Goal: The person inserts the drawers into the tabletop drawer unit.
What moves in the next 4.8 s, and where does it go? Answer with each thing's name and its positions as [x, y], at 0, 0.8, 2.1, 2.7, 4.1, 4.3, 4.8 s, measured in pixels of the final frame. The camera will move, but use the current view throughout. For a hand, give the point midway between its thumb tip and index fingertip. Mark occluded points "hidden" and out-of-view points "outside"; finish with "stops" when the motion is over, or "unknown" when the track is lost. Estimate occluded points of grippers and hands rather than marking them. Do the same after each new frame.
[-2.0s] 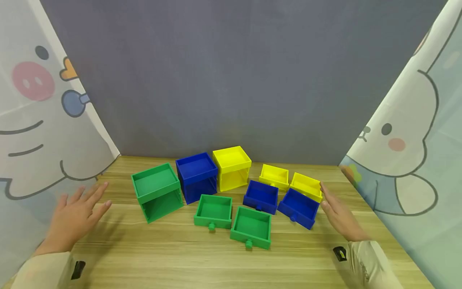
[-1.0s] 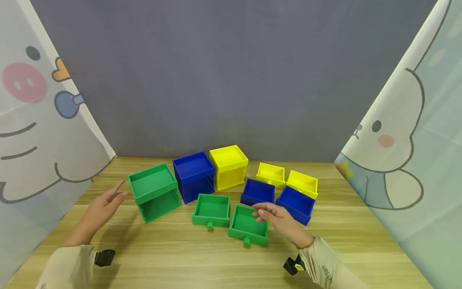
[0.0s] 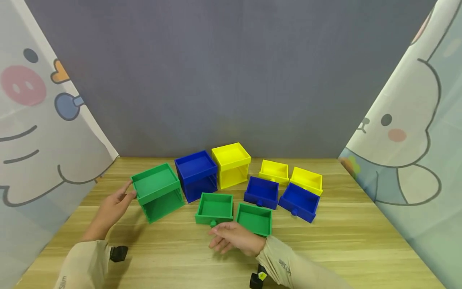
green plastic drawer: [215, 209] [215, 209] [212, 212] [202, 218] [181, 218] [177, 218] [171, 219]
right hand: [207, 238] [204, 235] [206, 232] [201, 238] [182, 237] [179, 238] [173, 238]

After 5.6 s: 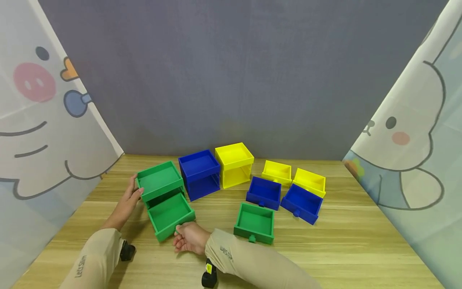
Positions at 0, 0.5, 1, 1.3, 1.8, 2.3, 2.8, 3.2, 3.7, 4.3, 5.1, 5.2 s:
green plastic drawer: [171, 216] [172, 216] [172, 214] [171, 213] [170, 211] [170, 210] [170, 208] [168, 207] [167, 205] stops
right hand: [171, 236] [171, 236] [171, 234] [170, 232] [169, 229] [168, 232] [168, 231] [166, 227] [165, 222] [163, 219] stops

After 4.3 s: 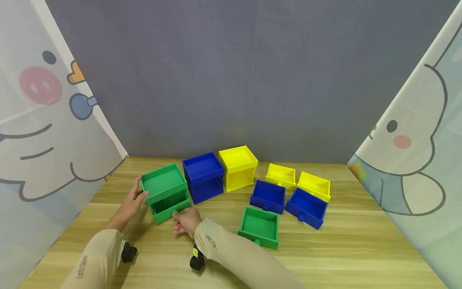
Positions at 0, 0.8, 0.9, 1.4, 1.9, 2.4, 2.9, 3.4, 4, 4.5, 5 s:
right hand: [167, 222] [166, 220] [167, 220] [173, 238] [194, 252] [220, 262] [244, 266] [254, 258] [251, 254] [255, 250] [257, 247]

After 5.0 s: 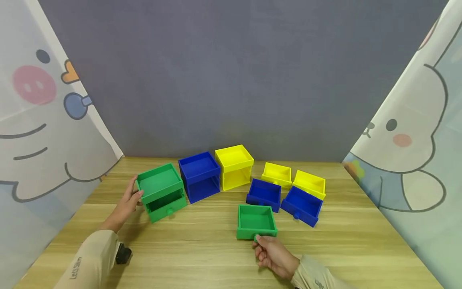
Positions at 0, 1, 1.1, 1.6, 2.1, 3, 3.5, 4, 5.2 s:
green plastic drawer: [256, 222] [238, 218] [236, 217] [221, 217] [201, 207] [175, 213] stops
right hand: [252, 246] [237, 244] [235, 243] [220, 241] [200, 234] [176, 237] [169, 237] stops

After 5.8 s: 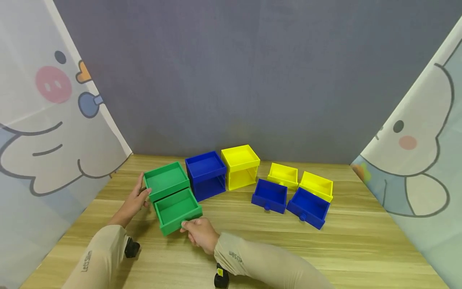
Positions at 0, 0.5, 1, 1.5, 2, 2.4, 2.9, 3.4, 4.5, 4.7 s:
right hand: [176, 233] [174, 233] [174, 230] [172, 228] [170, 231] [173, 230] [173, 230] [174, 229] [177, 220] [178, 221]

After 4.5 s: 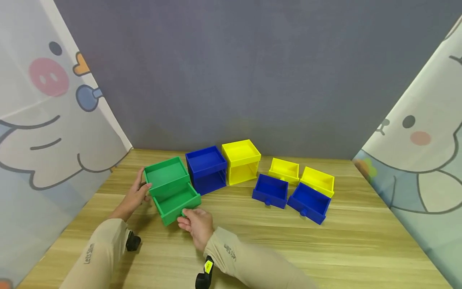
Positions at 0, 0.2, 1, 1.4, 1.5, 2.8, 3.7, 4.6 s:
green plastic drawer: [177, 201] [176, 202] [176, 202] [176, 203] [175, 203] [174, 199] [172, 195] [171, 193]
right hand: [178, 215] [178, 216] [178, 218] [177, 218] [177, 218] [174, 213] [170, 206] [168, 199]

